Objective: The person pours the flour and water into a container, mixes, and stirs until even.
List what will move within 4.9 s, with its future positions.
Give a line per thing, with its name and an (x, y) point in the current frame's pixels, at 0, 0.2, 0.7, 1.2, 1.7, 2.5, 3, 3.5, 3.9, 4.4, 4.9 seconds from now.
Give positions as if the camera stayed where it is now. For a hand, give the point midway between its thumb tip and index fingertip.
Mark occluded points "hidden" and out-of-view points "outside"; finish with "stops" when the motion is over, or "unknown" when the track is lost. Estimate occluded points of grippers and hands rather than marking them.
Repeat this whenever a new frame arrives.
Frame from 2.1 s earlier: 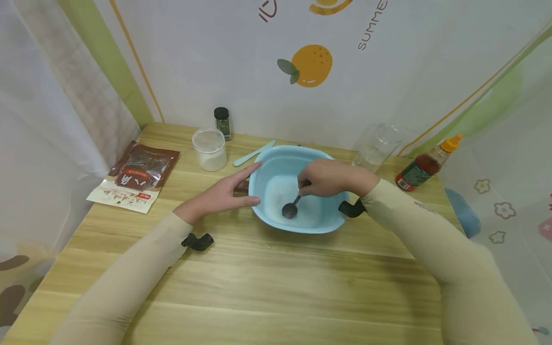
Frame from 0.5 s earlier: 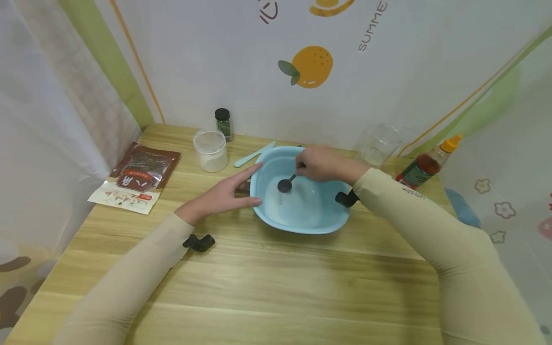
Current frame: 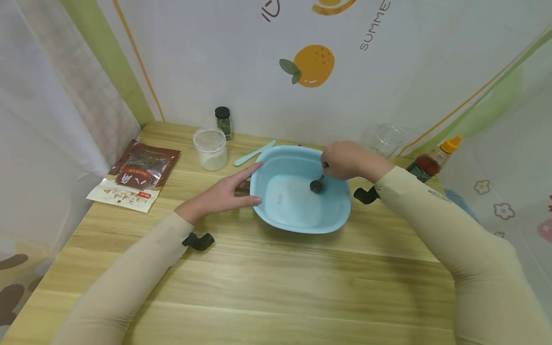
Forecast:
dark metal spoon: (321, 180) (318, 197) (309, 177) (303, 195) (319, 198) (315, 197) (294, 178) (314, 197) (284, 186) (314, 178) (292, 201)
right hand: (330, 171) (323, 187) (316, 172) (312, 184) (322, 190) (319, 187) (302, 174) (319, 188) (291, 181) (323, 168) (299, 191)

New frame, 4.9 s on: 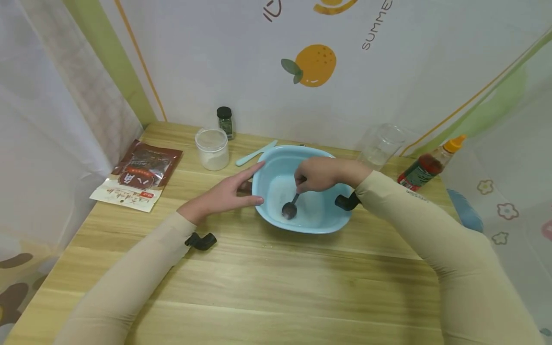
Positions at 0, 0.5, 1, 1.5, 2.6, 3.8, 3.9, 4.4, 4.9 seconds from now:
dark metal spoon: (294, 201) (310, 183) (311, 190) (308, 204) (290, 194) (280, 191) (281, 182) (309, 173) (308, 181)
right hand: (300, 191) (318, 174) (317, 182) (315, 192) (298, 187) (285, 184) (288, 176) (319, 165) (314, 174)

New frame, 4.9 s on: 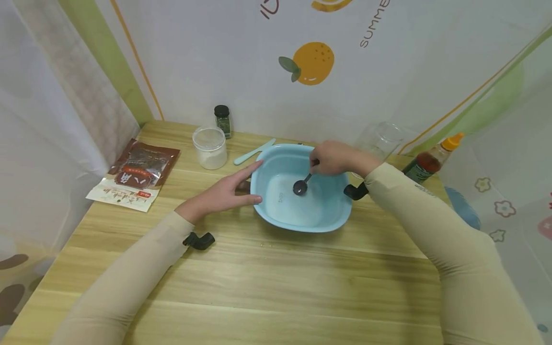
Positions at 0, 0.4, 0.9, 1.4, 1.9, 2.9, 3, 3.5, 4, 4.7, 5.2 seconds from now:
dark metal spoon: (306, 180) (296, 177) (292, 178) (313, 174) (288, 179) (295, 174) (292, 178) (320, 186) (301, 170) (314, 189) (299, 170)
right hand: (313, 173) (305, 172) (300, 172) (322, 167) (297, 175) (304, 169) (301, 174) (327, 177) (311, 165) (320, 179) (310, 164)

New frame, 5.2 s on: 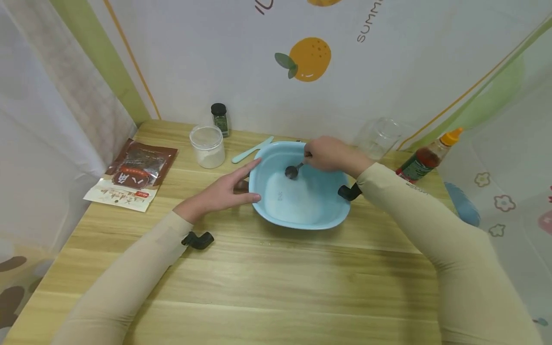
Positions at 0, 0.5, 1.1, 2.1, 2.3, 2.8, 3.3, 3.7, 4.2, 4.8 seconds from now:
dark metal spoon: (298, 168) (292, 194) (311, 168) (314, 183) (309, 173) (299, 192) (301, 173) (297, 191) (308, 194) (280, 178)
right hand: (308, 162) (299, 186) (320, 160) (321, 173) (317, 166) (306, 183) (310, 167) (304, 183) (314, 184) (289, 172)

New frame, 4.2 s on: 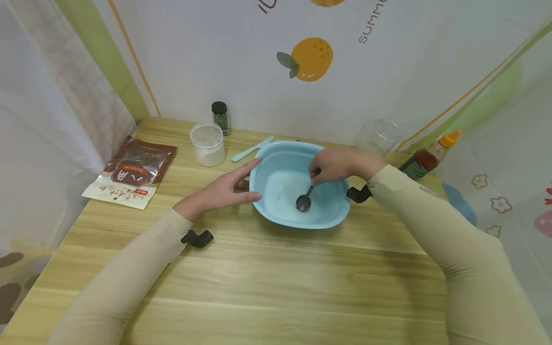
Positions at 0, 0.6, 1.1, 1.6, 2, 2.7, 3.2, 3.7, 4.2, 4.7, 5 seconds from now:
dark metal spoon: (308, 194) (280, 177) (311, 173) (298, 199) (282, 178) (318, 179) (307, 200) (293, 174) (301, 190) (309, 180) (294, 186)
right hand: (314, 184) (289, 172) (323, 161) (304, 190) (291, 173) (327, 167) (311, 190) (302, 169) (307, 182) (315, 174) (303, 180)

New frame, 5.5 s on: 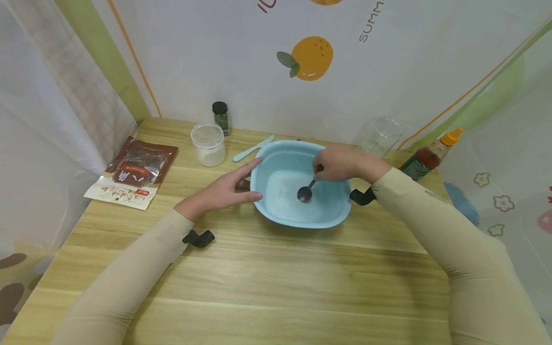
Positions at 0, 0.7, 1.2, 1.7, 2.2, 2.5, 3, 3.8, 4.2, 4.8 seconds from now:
dark metal spoon: (310, 186) (312, 183) (298, 174) (311, 170) (287, 171) (282, 186) (315, 198) (306, 167) (290, 170) (296, 198)
right hand: (317, 177) (320, 175) (307, 170) (321, 163) (294, 169) (291, 183) (320, 189) (317, 160) (297, 167) (303, 191)

